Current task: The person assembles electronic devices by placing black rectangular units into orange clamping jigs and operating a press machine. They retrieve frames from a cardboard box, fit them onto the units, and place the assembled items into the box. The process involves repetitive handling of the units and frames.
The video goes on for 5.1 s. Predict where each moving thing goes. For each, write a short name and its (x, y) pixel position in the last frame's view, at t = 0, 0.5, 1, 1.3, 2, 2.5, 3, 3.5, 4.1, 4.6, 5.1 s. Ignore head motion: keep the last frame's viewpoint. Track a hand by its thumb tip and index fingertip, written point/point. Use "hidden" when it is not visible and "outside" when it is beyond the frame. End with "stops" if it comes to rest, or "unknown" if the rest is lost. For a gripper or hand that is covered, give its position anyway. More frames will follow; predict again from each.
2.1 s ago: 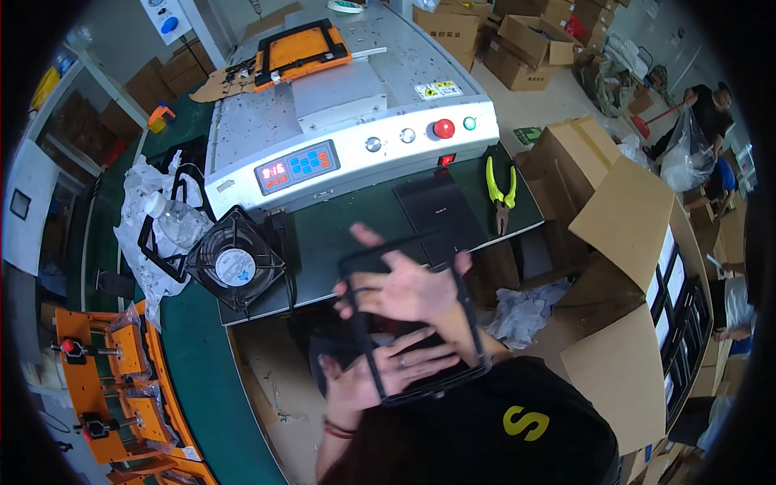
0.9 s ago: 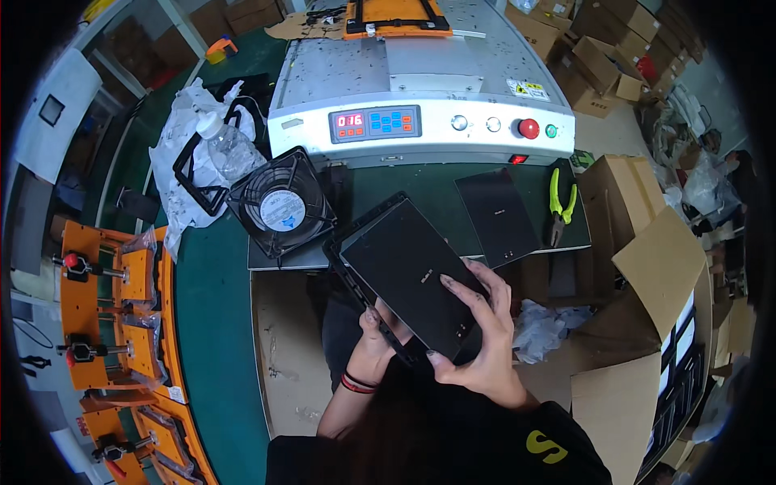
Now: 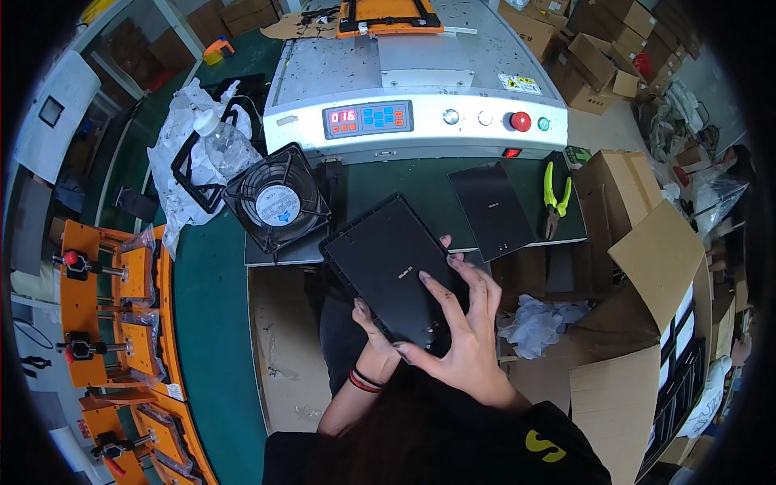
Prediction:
black plastic frame: (394, 274) (370, 276) (220, 300) (179, 298) (206, 261) (177, 284) (155, 274) (171, 269) (150, 273) (152, 280) hidden
black back panel with logo: (399, 272) (368, 277) (215, 304) (172, 301) (202, 262) (174, 285) (154, 274) (171, 269) (149, 274) (151, 280) hidden
red-handled toggle clamp: (75, 259) (75, 259) (75, 259) (75, 259) (75, 259) (61, 246) (62, 247) (59, 250) (53, 255) stops
left hand: (345, 305)/(417, 231) (337, 285)/(343, 260) (203, 328)/(207, 298) (150, 333)/(151, 323) (83, 214)/(76, 199) (43, 230)/(42, 238) (52, 234)/(50, 243) (35, 217)/(27, 221) (156, 310)/(147, 319) (165, 308)/(159, 314) (163, 309)/(158, 317)
right hand: (404, 346)/(433, 278) (419, 295)/(417, 263) (298, 361)/(267, 316) (219, 329)/(191, 312) (242, 280)/(222, 264) (201, 295)/(191, 296) (154, 281)/(157, 268) (176, 270)/(178, 253) (158, 273)/(161, 256) (158, 278)/(162, 267) (152, 278)/(151, 268)

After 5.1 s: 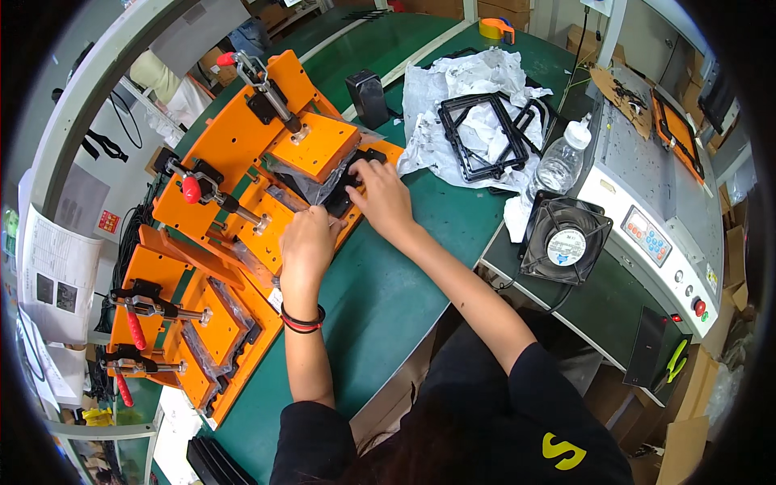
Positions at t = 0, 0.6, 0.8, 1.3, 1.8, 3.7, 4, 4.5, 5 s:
assembled black tablet cover: (344, 179) (336, 183) (351, 183) (589, 278) (554, 293) (430, 225) stops
red-handled toggle clamp: (242, 67) (242, 67) (242, 67) hidden hidden (289, 91) (283, 91) (303, 92) (303, 92)
left hand: (341, 221)/(324, 222) (341, 222)/(317, 225) (334, 224)/(312, 225) (358, 165)/(369, 168) (430, 74)/(440, 89) (305, 37)/(302, 52) (283, 29)/(296, 51) (296, 21)/(293, 44) (330, 56)/(307, 69)
right hand: (352, 184)/(358, 173) (350, 186)/(348, 177) (369, 198)/(361, 186) (561, 379)/(557, 355) (505, 373)/(522, 337) unknown

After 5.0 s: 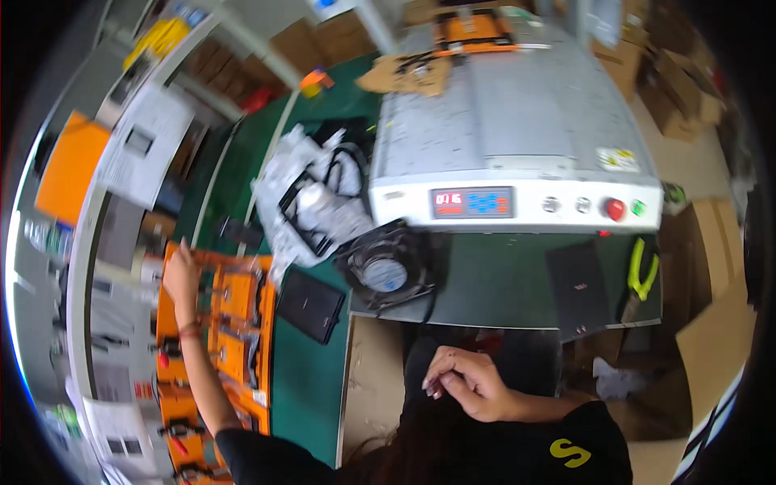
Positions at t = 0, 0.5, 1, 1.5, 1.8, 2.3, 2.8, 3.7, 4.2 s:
black plastic frame: hidden hidden hidden hidden hidden hidden (468, 398) (442, 426) (563, 288)
left hand: (187, 240)/(184, 251) (487, 300)/(490, 279) (498, 257)/(502, 244) (502, 261)/(508, 261) (508, 264)/(516, 267) (513, 276)/(521, 265) (412, 402)/(510, 345) (398, 386)/(486, 407) (412, 326)/(464, 311)

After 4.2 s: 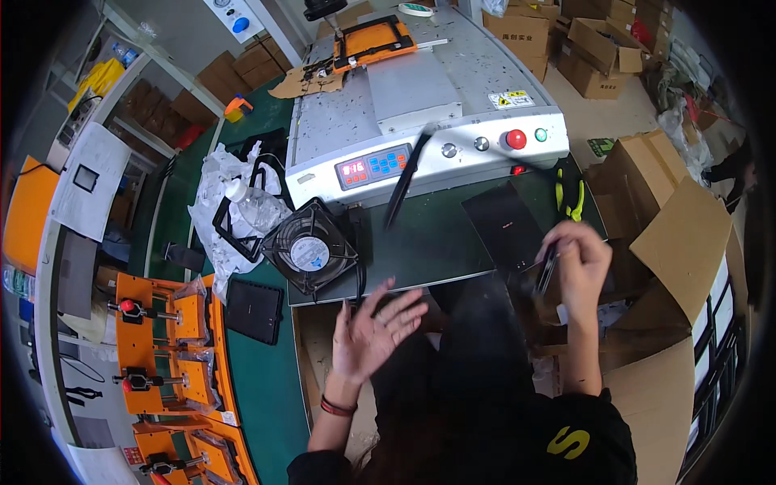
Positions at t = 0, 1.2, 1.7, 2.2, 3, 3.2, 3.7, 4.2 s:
black plastic frame: (373, 41) (373, 41) (373, 41) (376, 50) (297, 61) (230, 294) (284, 340) (332, 301)
black plastic frame: (475, 212) (576, 196) (568, 199) (566, 201) (493, 45) (390, 47) (373, 69) (367, 62)
left hand: (342, 293)/(394, 273) (325, 34)/(302, 56) (329, 31)/(303, 57) (406, 54)/(329, 36) (318, 133)/(217, 91) (322, 351)/(182, 307) (346, 389)/(243, 360) (385, 360)/(287, 317)
right hand: (555, 240)/(544, 236) (598, 252)/(591, 244) (579, 257)/(575, 251) (576, 259)/(572, 255) (514, 99)/(505, 91) (391, 53)/(391, 55) (372, 86)/(378, 85) (530, 159)/(552, 130)

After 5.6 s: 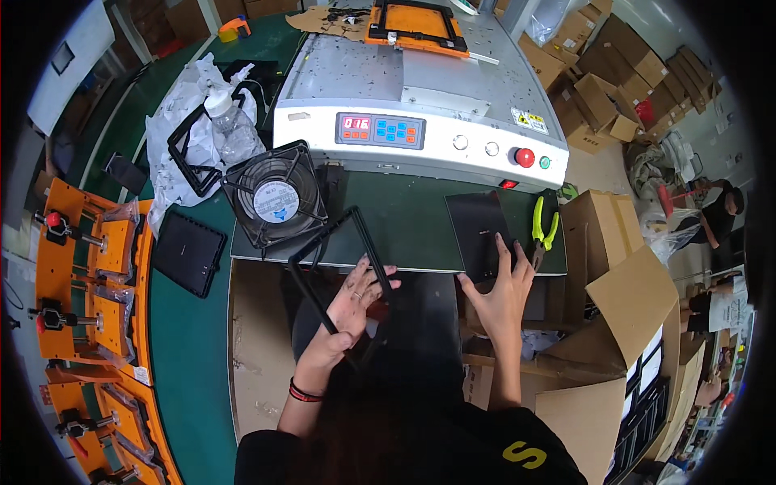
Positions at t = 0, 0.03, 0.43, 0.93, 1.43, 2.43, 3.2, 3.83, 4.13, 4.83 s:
black plastic frame: (343, 276) (344, 276) (329, 286) (345, 291) (343, 292) (195, 330) (187, 380) (190, 411) (198, 394) (178, 419)
black back panel with logo: (481, 235) (480, 235) (475, 274) (355, 293) (346, 292) (189, 338) (179, 386) (183, 415) (191, 398) (173, 424)
left hand: (333, 342)/(374, 258) (341, 340)/(372, 256) (332, 344)/(359, 247) (334, 359)/(376, 255) (331, 358)/(383, 258) (187, 368)/(183, 343) unknown
right hand: (462, 277)/(502, 235) (464, 279)/(503, 236) (482, 326)/(498, 273) (377, 372)/(387, 297) (368, 366)/(381, 294) (259, 382)/(228, 328) (207, 407)/(197, 412) (216, 433)/(210, 438) (221, 417)/(217, 426) (202, 445)/(202, 450)

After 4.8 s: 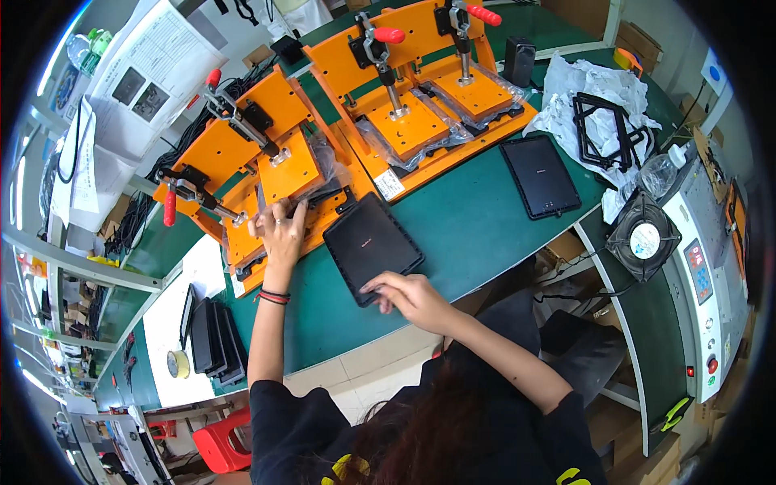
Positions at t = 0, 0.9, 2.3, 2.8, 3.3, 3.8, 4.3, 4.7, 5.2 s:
black plastic frame: (372, 247) (331, 244) (334, 250) (317, 218) (313, 204) hidden hidden hidden hidden
black back panel with logo: (372, 247) (331, 244) (334, 250) (317, 218) (313, 204) hidden hidden hidden hidden
assembled black tablet cover: (309, 200) (280, 330) (279, 320) (279, 320) (279, 320) (279, 320) (279, 320) (278, 316) (444, 281)
red-handled toggle clamp: (216, 93) (216, 93) (216, 93) (216, 93) (216, 93) (216, 93) (254, 128) (239, 130) (239, 130)
left hand: (301, 213)/(302, 201) (274, 366)/(271, 349) (320, 267)/(319, 249) (293, 240)/(307, 248) (232, 234)/(231, 220) (150, 53)/(181, 41) (274, 98)/(268, 93) (298, 284)/(235, 290) (451, 304)/(381, 258)
right hand: (378, 291)/(366, 292) (324, 297)/(296, 278) (347, 304)/(331, 274) (312, 242)/(305, 226) (315, 236)/(309, 227) (392, 295)/(380, 288) (412, 317)/(399, 309) (489, 337)/(473, 332) (490, 341)/(477, 334)

